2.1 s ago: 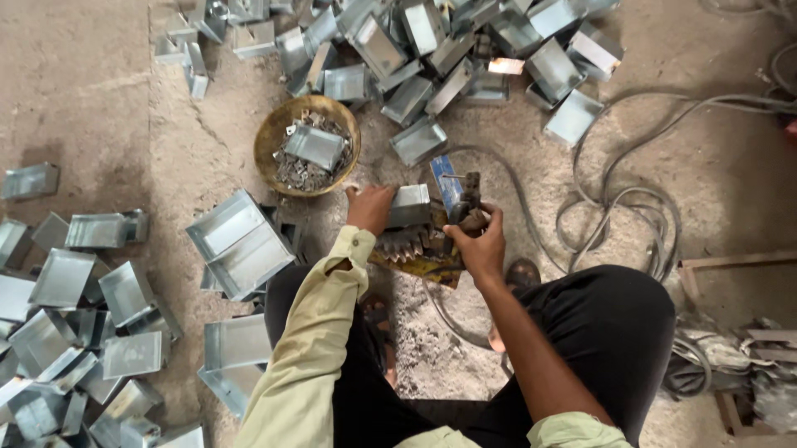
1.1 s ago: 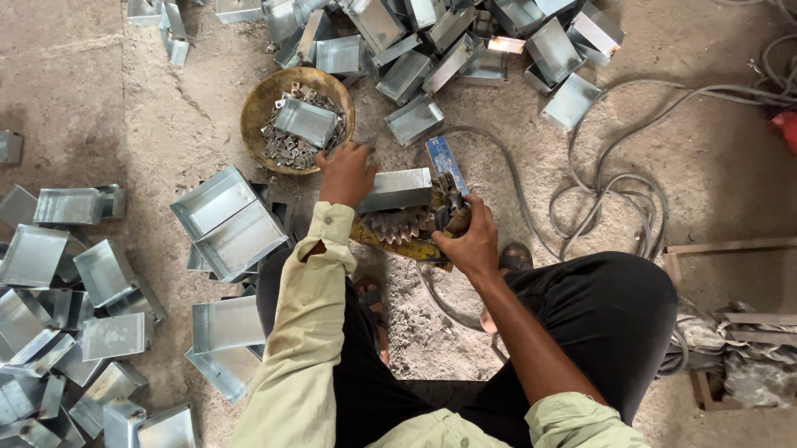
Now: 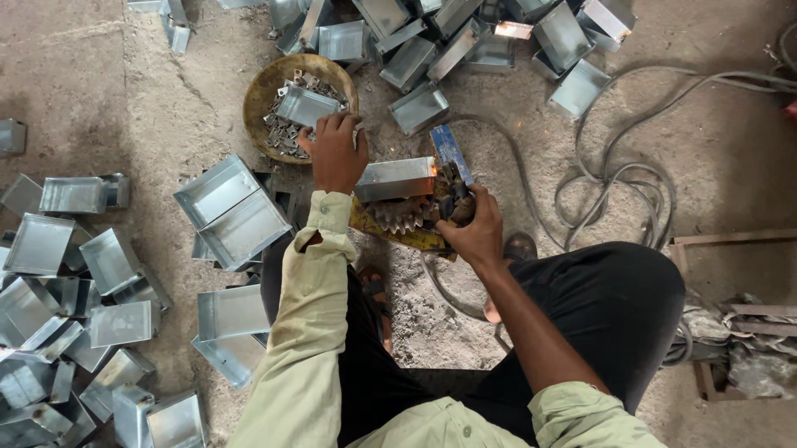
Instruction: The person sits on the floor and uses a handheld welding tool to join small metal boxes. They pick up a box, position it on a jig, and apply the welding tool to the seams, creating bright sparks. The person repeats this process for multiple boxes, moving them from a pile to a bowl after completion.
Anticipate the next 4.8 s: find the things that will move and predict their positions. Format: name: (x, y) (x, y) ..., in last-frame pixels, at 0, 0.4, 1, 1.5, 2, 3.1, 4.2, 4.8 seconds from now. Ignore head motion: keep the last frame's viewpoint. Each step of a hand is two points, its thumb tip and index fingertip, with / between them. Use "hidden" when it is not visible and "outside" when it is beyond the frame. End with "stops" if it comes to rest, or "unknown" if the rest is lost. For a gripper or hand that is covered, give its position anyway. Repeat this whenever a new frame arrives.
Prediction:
welding electrode holder: (457, 199) (459, 199) (475, 185) (476, 187) (458, 193) (454, 191) (452, 194) (459, 190)
galvanized metal box: (395, 179) (395, 179) (386, 180) (372, 170) (390, 187) stops
left hand: (361, 132)/(359, 120) (363, 131)/(360, 120) (355, 181)/(371, 195) (387, 166)/(384, 168) (374, 171)/(386, 168) (363, 151)/(362, 145) (363, 150)/(362, 147) (387, 167)/(375, 145)
right hand: (442, 221)/(467, 187) (440, 221)/(467, 188) (449, 204)/(484, 175) (451, 205)/(486, 176) (436, 214)/(471, 181) (431, 213)/(462, 176) (430, 214)/(457, 179) (435, 209)/(468, 175)

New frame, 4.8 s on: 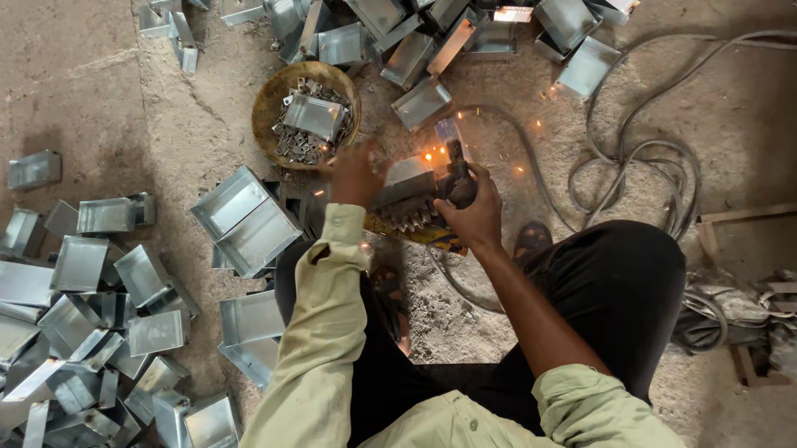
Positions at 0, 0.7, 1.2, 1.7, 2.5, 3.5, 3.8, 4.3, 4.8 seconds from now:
welding electrode holder: (460, 180) (464, 176) (464, 180) (456, 184) (458, 183) (459, 190) (462, 179) (459, 180) (478, 173)
galvanized metal box: (398, 182) (387, 181) (396, 173) (389, 166) (391, 167) (387, 167) (386, 167) (385, 167) (349, 105)
left hand: (389, 164)/(375, 144) (398, 182)/(392, 176) (380, 166)/(383, 165) (390, 179)/(389, 169) (391, 184)/(384, 165) (393, 181)/(382, 165) (397, 173)/(383, 168) (382, 167)/(380, 167) (322, 138)/(322, 137)
right hand: (438, 202)/(466, 164) (441, 198)/(475, 160) (441, 199)/(475, 163) (436, 208)/(465, 171) (437, 205)/(466, 170) (437, 201)/(462, 171) (439, 199)/(473, 166) (436, 200)/(469, 168) (449, 190)/(492, 160)

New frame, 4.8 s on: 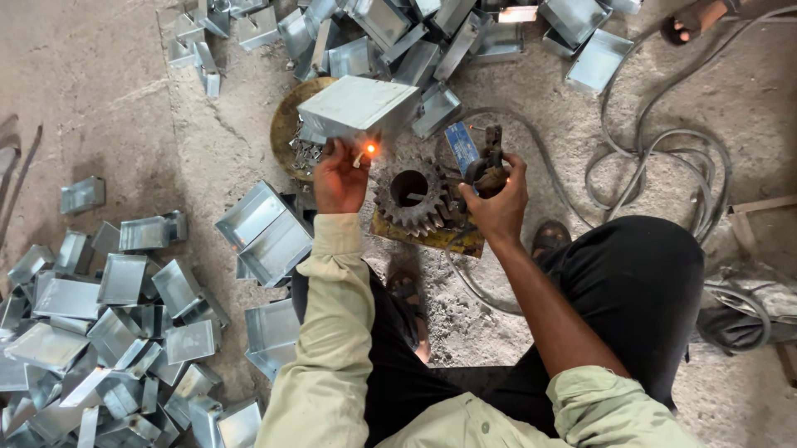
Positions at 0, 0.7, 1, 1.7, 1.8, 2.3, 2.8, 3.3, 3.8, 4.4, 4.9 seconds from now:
welding electrode holder: (491, 168) (486, 168) (472, 168) (461, 188) (461, 189) (465, 186) stops
galvanized metal box: (359, 109) (371, 116) (388, 138) (398, 164) (398, 165) (399, 163) stops
left hand: (337, 142)/(337, 141) (342, 134)/(343, 134) (380, 147)/(377, 147) (396, 166)/(392, 167) (396, 166)/(393, 166) stops
right hand: (462, 186)/(504, 154) (456, 187)/(499, 150) (447, 192)/(484, 150) (439, 208)/(474, 179) (438, 208)/(473, 179) (439, 204)/(472, 177) (440, 206)/(475, 175) (440, 207)/(470, 178) (446, 201)/(475, 176) stops

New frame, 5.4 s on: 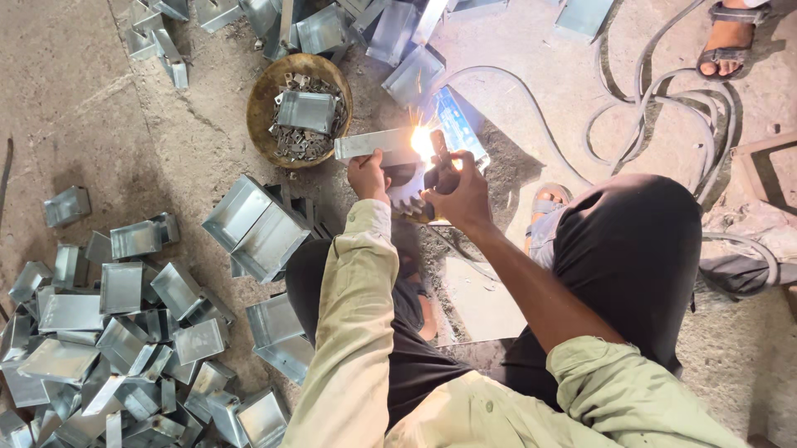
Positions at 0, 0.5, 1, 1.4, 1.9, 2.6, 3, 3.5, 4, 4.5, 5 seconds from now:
welding electrode holder: (443, 168) (458, 157) (463, 155) (448, 162) (436, 172) (437, 169) (438, 170) (439, 168) (447, 162) (467, 167) (469, 164)
galvanized metal box: (379, 148) (372, 158) (390, 175) (396, 159) (390, 164) (389, 163) (387, 167) (387, 170) (387, 170) (392, 162) (82, 345)
left hand: (378, 150)/(373, 152) (371, 155)/(359, 150) (373, 164)/(383, 155) (378, 151)/(392, 146) (371, 150)/(385, 146) (372, 151)/(382, 139) (370, 142)/(372, 128) (362, 132)/(363, 121) (355, 130)/(353, 115) (382, 176)/(374, 160) (228, 381)/(209, 416)
right hand: (425, 194)/(452, 159) (436, 173)/(467, 144) (438, 171)/(472, 143) (425, 185)/(459, 149) (418, 193)/(442, 152) (421, 193)/(442, 148) (422, 193)/(441, 147) (423, 192)/(441, 151) (435, 184)/(456, 146) (447, 187)/(473, 148) (461, 166)/(475, 142)

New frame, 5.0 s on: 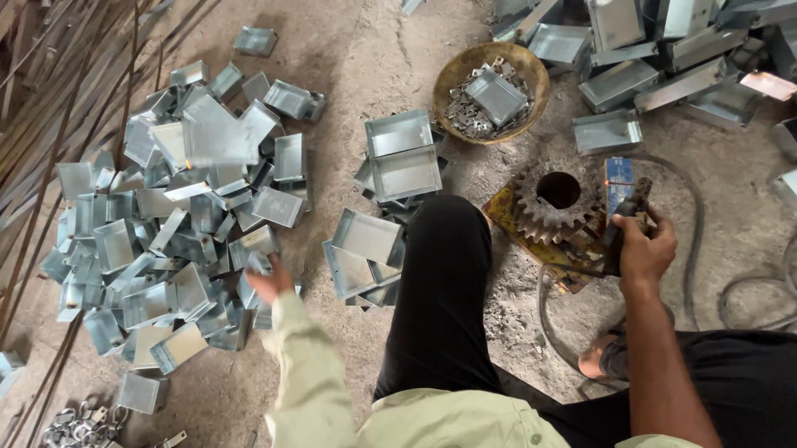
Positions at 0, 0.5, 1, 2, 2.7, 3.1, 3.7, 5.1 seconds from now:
welding electrode holder: (629, 221) (716, 262) (631, 236) (682, 236) (644, 232) (637, 233) (637, 231) (657, 226)
galvanized metal box: (212, 131) (257, 190) stops
galvanized metal box: (366, 236) (386, 241) (356, 284) (598, 195) (601, 189) (605, 188) (600, 186) (577, 182)
left hand: (276, 248)/(241, 263) (382, 245)/(372, 253) (346, 273)/(326, 284) (557, 195)/(573, 173) (562, 195)/(568, 173) (566, 195)/(571, 173) (564, 188)/(568, 169) (566, 187)/(568, 151)
right hand: (624, 217)/(647, 208) (780, 250)/(716, 231) (660, 218)/(630, 219) (652, 237)/(685, 230) (608, 246)/(661, 219) (604, 248)/(653, 218) (606, 245)/(656, 215) (622, 237)/(674, 214)

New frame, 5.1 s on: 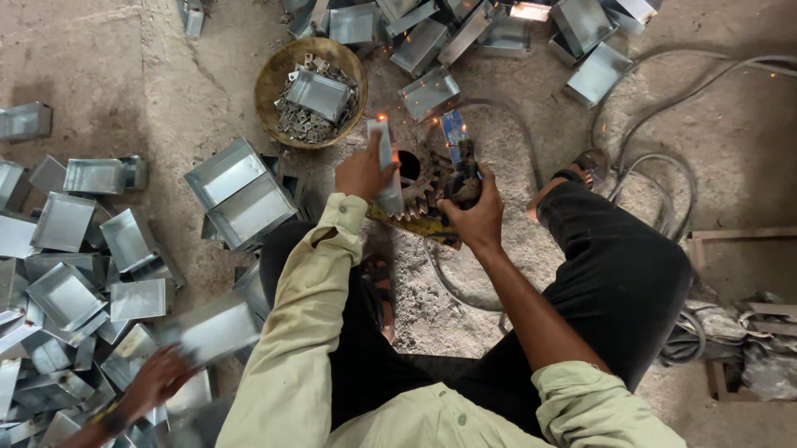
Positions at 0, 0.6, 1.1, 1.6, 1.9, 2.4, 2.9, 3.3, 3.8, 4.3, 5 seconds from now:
galvanized metal box: (386, 165) (405, 163) (405, 164) (401, 163) (401, 163) (399, 161) (395, 171) (403, 196) (408, 161) (404, 161) (401, 162)
left hand: (389, 168)/(378, 132) (395, 161)/(393, 142) (400, 170)/(400, 131) (380, 154)/(374, 112) (381, 151)/(373, 111) (380, 159)/(385, 121) (406, 187)/(402, 179) (379, 173)/(382, 166) (400, 165)/(402, 158) (406, 186)/(406, 165) (409, 198)/(405, 176)

